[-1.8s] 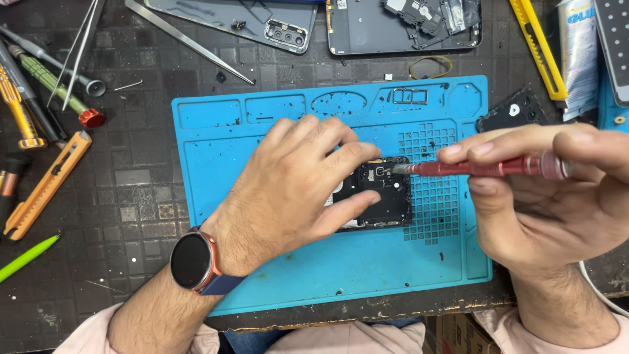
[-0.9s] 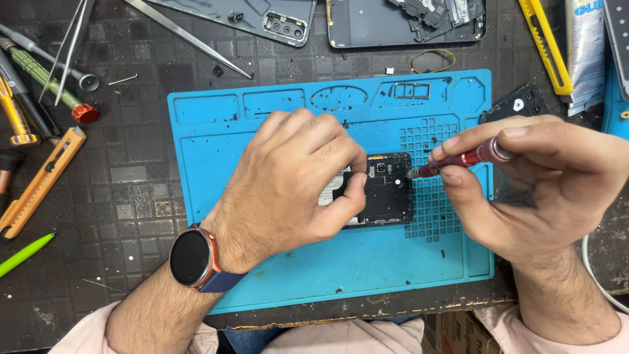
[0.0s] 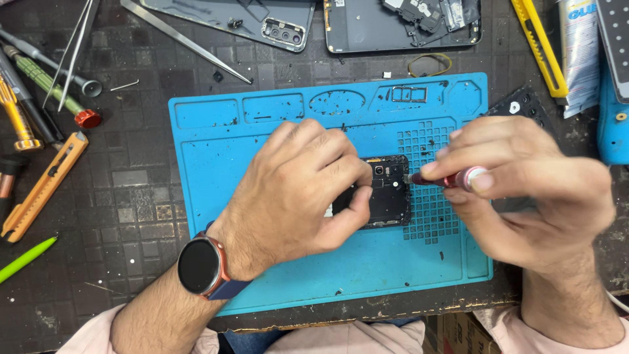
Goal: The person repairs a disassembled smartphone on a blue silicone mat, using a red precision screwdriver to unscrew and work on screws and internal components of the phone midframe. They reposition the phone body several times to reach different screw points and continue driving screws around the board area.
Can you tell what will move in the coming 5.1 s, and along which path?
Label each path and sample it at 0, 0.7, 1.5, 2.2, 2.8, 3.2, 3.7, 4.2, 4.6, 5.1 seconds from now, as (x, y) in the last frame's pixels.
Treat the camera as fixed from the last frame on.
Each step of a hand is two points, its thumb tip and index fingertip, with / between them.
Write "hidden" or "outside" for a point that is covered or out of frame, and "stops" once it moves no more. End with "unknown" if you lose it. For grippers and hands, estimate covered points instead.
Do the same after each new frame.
red precision screwdriver: (452, 179) (447, 182) (450, 176) (450, 177) (452, 170) (451, 165) (475, 173) (465, 180) (493, 183) (426, 188)
left hand: (361, 192)/(353, 186) (370, 228)/(365, 216) (379, 246)/(363, 245) (368, 254)/(355, 250) (368, 240)/(357, 234) (372, 221)/(366, 222) (371, 194)/(369, 184) (371, 197)/(371, 187) (367, 200)/(363, 189) (359, 165)/(352, 155)
right hand: (447, 179)/(477, 169) (451, 183)/(473, 182) (458, 182)/(488, 165) (462, 180)/(493, 163) (449, 172)/(490, 154) (448, 170)/(493, 154) (481, 171)/(540, 141) (476, 175)/(541, 152) (493, 178)/(555, 143) (430, 194)/(476, 170)

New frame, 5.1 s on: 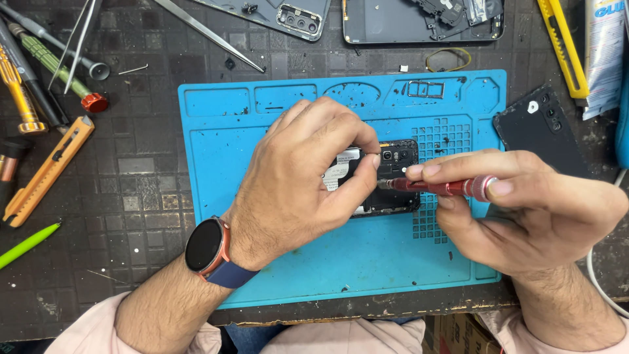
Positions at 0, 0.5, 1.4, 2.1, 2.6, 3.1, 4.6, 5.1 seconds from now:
red precision screwdriver: (439, 187) (426, 199) (390, 243) (400, 217) (408, 188) (406, 203) (423, 191) (427, 189)
left hand: (370, 161)/(364, 150) (372, 159)/(369, 146) (544, 89)/(561, 79) (574, 56)/(587, 46) (353, 94)/(371, 73) (359, 232)/(361, 141) (352, 227)/(361, 158) (351, 227)/(361, 161)
right hand: (443, 193)/(494, 170) (423, 206)/(454, 198) (364, 238)/(398, 265) (381, 229)/(412, 232) (385, 202)/(422, 193) (397, 202)/(422, 204) (422, 200)/(461, 185) (435, 190)/(496, 167)

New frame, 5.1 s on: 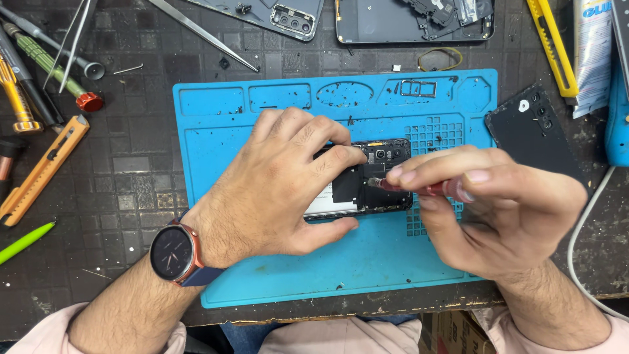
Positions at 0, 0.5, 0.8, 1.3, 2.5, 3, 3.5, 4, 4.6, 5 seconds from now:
red precision screwdriver: (420, 187) (439, 187) (446, 191) (421, 199) (409, 230) (413, 222) (411, 233) (415, 224) (431, 211) (444, 212)
left hand: (346, 225)/(356, 160) (350, 198)/(348, 181) (351, 197)/(343, 184) (348, 189)/(342, 178) (348, 189)/(346, 177) (353, 193)/(339, 178) (356, 199)/(349, 182) (345, 205)/(358, 189) (342, 210)/(360, 194) (350, 206)/(351, 195)
right hand: (428, 188)/(486, 164) (446, 188)/(510, 166) (444, 192)/(511, 163) (421, 210)/(468, 175) (405, 242)/(430, 246) (414, 226)/(436, 227) (400, 243)/(434, 249) (412, 223)/(434, 223) (435, 216)/(468, 195) (445, 205)/(492, 196)

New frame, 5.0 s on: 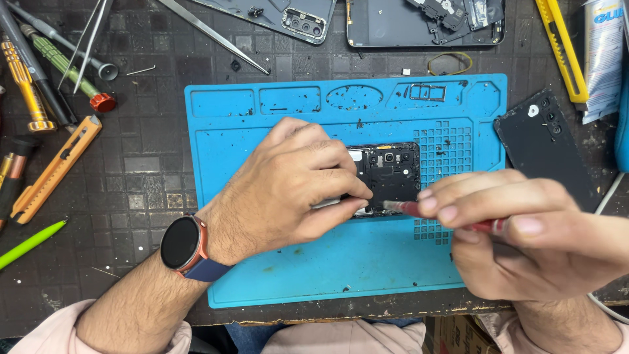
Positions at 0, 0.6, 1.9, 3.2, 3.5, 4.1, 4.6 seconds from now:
red precision screwdriver: (452, 216) (460, 209) (457, 230) (458, 230) (460, 226) (459, 232) (460, 227)
left hand: (357, 209)/(358, 198) (347, 211)/(348, 203) (347, 208)/(349, 200) (348, 208)/(350, 199) (353, 204)/(347, 194) (354, 189)/(347, 181) (353, 204)/(355, 192)
right hand: (453, 210)/(502, 201) (463, 198)/(484, 187) (443, 235)/(484, 235) (451, 240)/(483, 234) (464, 224)/(489, 226) (453, 237)/(484, 235) (463, 226)/(486, 226)

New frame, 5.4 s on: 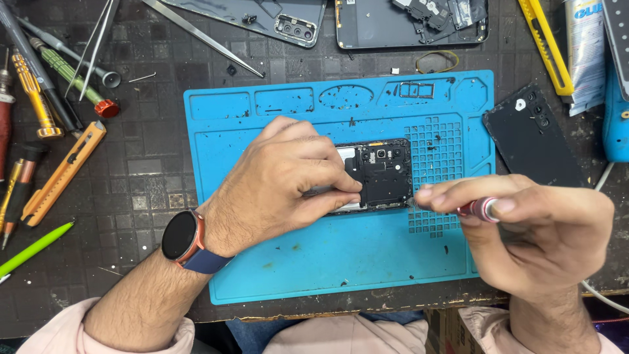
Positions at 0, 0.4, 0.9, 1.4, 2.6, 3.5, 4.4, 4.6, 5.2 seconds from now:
red precision screwdriver: (459, 206) (458, 209) (482, 198) (462, 280) (513, 188) (414, 135) (394, 164) (399, 153) (406, 155)
left hand: (350, 206)/(346, 194) (349, 206)/(348, 192) (348, 205)/(351, 191) (435, 183)/(444, 170) (348, 224)/(347, 132) (350, 230)/(355, 144) (346, 229)/(357, 144) (345, 229)/(355, 145) (345, 231)/(352, 147)
right hand: (465, 210)/(495, 198) (470, 212)/(501, 195) (496, 198)/(538, 178) (449, 269)/(481, 295) (519, 186)/(545, 173) (411, 140)/(476, 107) (382, 167)/(409, 163) (395, 176)/(430, 153) (412, 156)/(431, 139)

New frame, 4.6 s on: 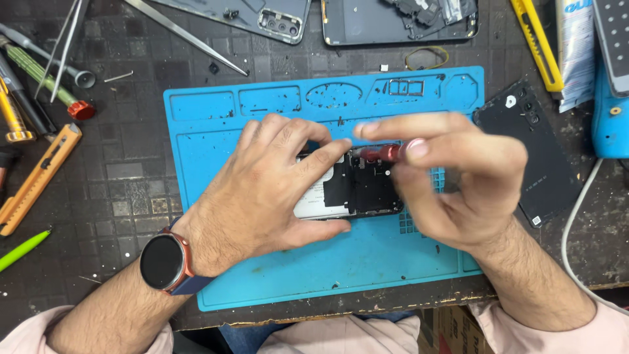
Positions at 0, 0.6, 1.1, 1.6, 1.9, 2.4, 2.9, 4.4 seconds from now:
red precision screwdriver: (389, 152) (396, 155) (389, 168) (394, 147) (423, 151) (481, 162) hidden (447, 168)
opened smartphone with exposed battery: (326, 184) (326, 187) (326, 188) (328, 187) (328, 188) (327, 188) (305, 185) (324, 184)
left hand: (336, 230)/(345, 144) (336, 231)/(342, 146) (337, 232)/(343, 148) (338, 232)/(344, 147) (342, 234)/(345, 144) (345, 174)/(346, 158) (485, 142)/(482, 137) (332, 227)/(339, 140)
right hand: (385, 176)/(420, 153) (402, 156)/(421, 138) (376, 185)/(404, 170) (396, 153)/(435, 123) (426, 152)/(476, 117) (485, 148)/(526, 123) unknown

